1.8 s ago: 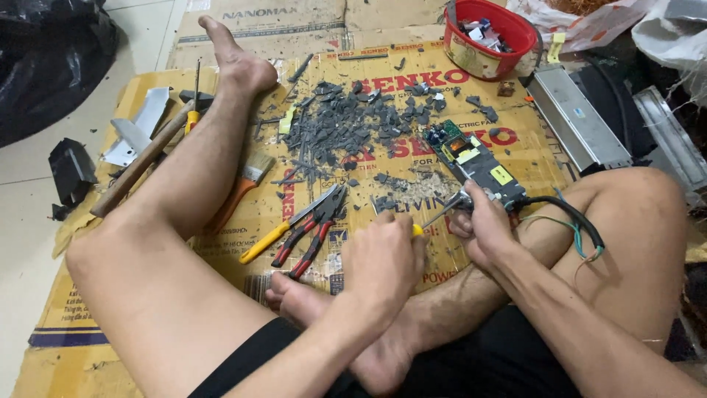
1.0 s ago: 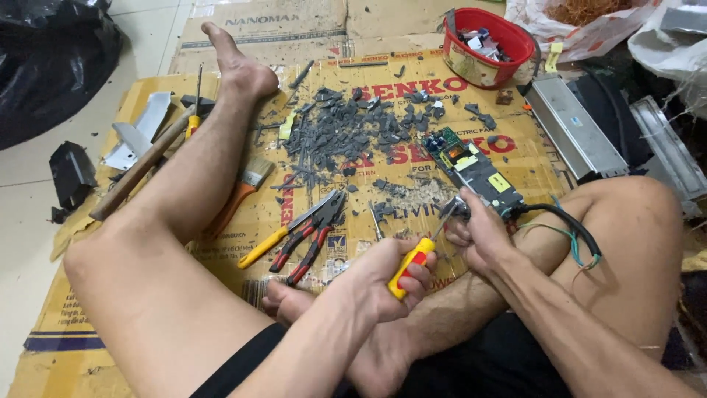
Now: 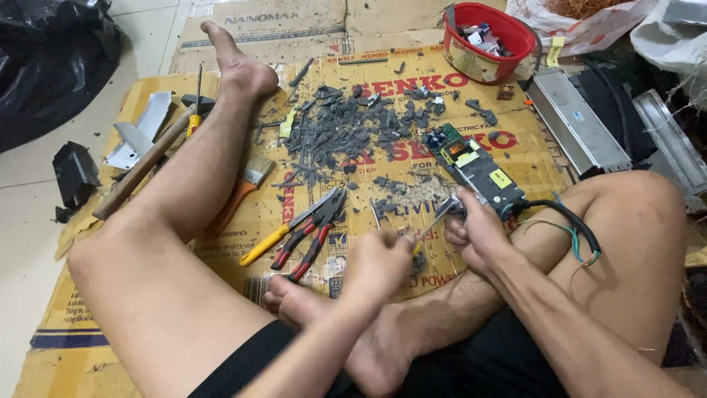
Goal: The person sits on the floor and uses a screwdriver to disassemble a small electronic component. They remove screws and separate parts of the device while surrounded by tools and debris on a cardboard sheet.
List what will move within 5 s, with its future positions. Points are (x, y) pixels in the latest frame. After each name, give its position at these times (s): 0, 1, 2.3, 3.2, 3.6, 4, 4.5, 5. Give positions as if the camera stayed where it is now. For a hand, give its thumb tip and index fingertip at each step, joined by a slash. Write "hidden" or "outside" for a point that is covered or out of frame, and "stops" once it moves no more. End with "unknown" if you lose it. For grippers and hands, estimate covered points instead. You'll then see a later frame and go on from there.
yellow and red screwdriver: (415, 245) (404, 247) (396, 251) (391, 250) (399, 253) (400, 258) (397, 258) (396, 277)
left hand: (419, 243)/(411, 254) (407, 256)/(395, 275) (412, 266)/(389, 264) (406, 262)/(383, 263) (409, 268)/(390, 262) (414, 275)/(390, 267) (412, 270)/(392, 275) (401, 258)/(401, 277)
right hand: (459, 188)/(463, 202) (455, 192)/(457, 204) (449, 197)/(453, 205) (449, 198)/(448, 204) stops

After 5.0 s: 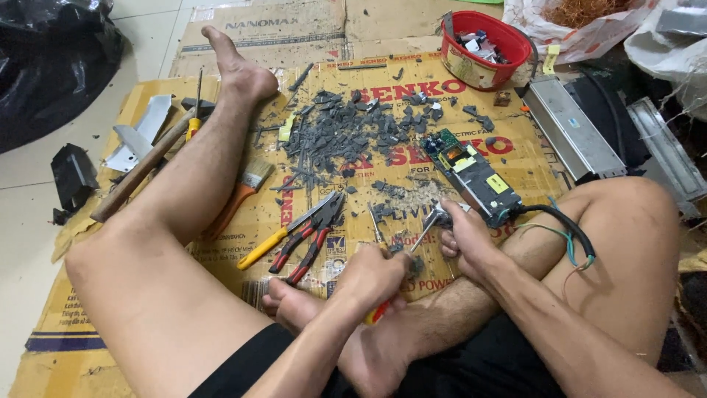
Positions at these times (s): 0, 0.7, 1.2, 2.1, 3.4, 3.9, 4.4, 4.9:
yellow and red screwdriver: (395, 279) (402, 278) (341, 264) stops
small gray metal electronic component: (442, 216) (439, 220) (439, 227) (440, 241) (433, 241) (431, 234) (425, 238) (423, 239)
left hand: (401, 260)/(400, 279) (423, 280)/(413, 291) (429, 231)/(429, 222) (422, 240)/(429, 234) (414, 240)/(418, 229) (417, 233)/(412, 220) (410, 235)/(407, 228) (411, 238)/(404, 229)
right hand: (444, 199)/(446, 211) (443, 201)/(441, 215) (435, 213)/(422, 226) (439, 223)/(416, 222) (437, 217)/(413, 217) (429, 213)/(410, 221) (419, 207)/(407, 224) (420, 208)/(407, 229)

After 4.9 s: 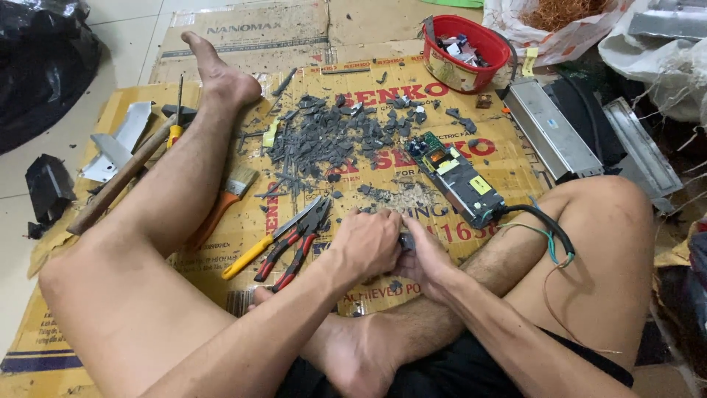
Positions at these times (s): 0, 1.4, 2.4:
small gray metal electronic component: (405, 240) (409, 231) (426, 233)
left hand: (394, 240)/(387, 230) (371, 192)/(381, 210) (387, 190)/(386, 196)
right hand: (401, 210)/(390, 230) (422, 210)/(408, 228) (437, 216)/(414, 223)

